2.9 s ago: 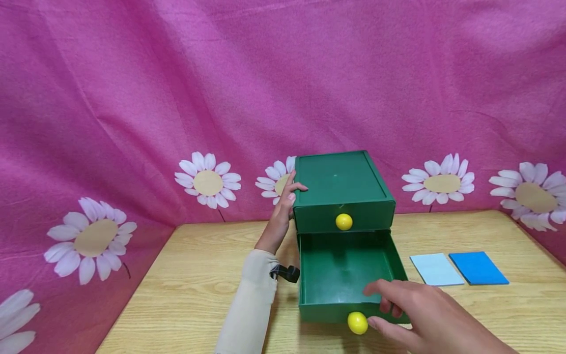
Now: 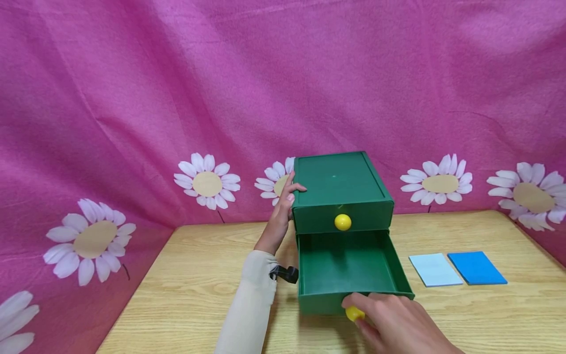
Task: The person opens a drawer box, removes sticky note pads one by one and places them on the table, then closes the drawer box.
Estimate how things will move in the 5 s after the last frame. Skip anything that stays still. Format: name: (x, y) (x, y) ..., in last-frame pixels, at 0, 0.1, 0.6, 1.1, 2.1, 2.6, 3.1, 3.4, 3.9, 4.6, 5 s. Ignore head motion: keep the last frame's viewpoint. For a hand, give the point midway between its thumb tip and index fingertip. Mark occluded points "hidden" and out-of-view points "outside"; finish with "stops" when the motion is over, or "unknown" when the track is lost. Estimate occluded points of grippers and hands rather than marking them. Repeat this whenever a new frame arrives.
green drawer with yellow knob: (351, 274) (351, 273) (349, 269) (348, 262) (346, 254) (344, 251) (343, 250) (343, 247) stops
right hand: (350, 316) (350, 315) (349, 305) (346, 286) (343, 271) (341, 262) (340, 258) (340, 255) (339, 252) stops

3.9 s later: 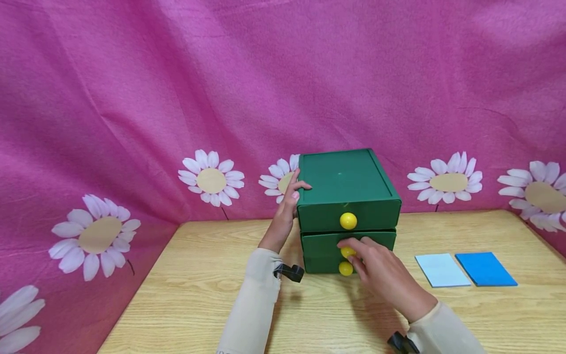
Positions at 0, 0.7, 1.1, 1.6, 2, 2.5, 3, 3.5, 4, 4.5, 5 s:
right hand: (344, 251) (343, 249) (343, 248) (343, 247) (343, 247) (346, 246) (351, 251) (349, 260) (343, 266) stops

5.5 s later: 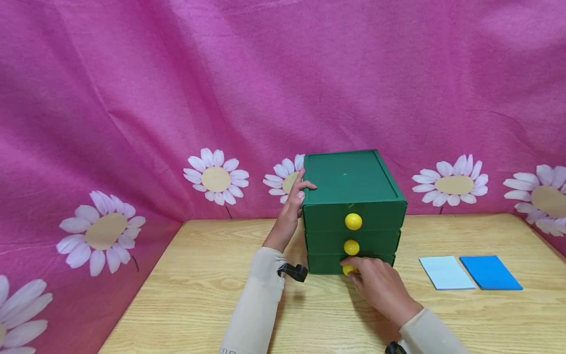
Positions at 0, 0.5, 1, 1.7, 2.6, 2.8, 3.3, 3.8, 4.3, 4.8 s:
green drawer with yellow knob: (350, 264) (351, 263) (350, 266) (351, 267) (352, 272) (352, 273) (353, 275) (354, 278) (355, 283) (357, 286)
right hand: (344, 267) (345, 268) (346, 270) (347, 276) (348, 288) (348, 289) (349, 292) (352, 299) (353, 311) (357, 318)

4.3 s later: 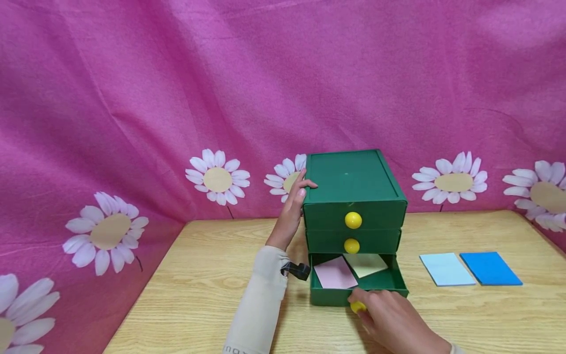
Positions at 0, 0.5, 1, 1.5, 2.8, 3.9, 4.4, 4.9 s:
green drawer with yellow knob: (356, 280) (358, 284) (361, 288) (362, 289) (364, 299) stops
right hand: (355, 307) (358, 314) (361, 322) (364, 326) (367, 345) (367, 337) (377, 302) (376, 292)

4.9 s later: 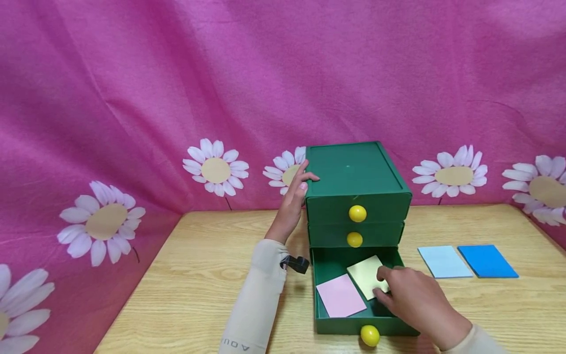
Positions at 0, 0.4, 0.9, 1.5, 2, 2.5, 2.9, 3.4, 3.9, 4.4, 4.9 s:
yellow sticky note pad: (371, 277) (371, 277) (369, 277) (368, 279) (368, 278) (368, 277) (370, 278) (371, 278) (369, 278) (361, 277) (362, 286)
right hand: (375, 284) (371, 282) (368, 284) (369, 286) (367, 284) (366, 280) (366, 277) (365, 275) (367, 280) (367, 278) (370, 284)

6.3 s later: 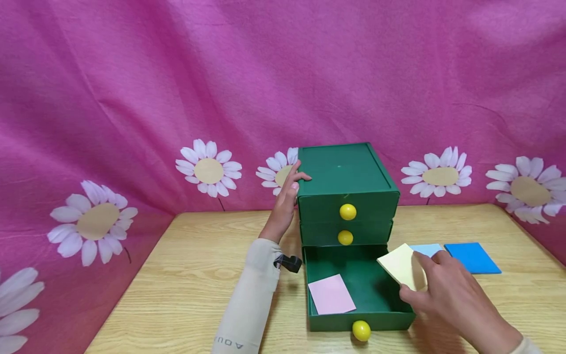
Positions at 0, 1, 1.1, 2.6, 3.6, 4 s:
yellow sticky note pad: (403, 266) (457, 256) (461, 258) hidden hidden hidden
right hand: (406, 270) (460, 267) (464, 268) unknown

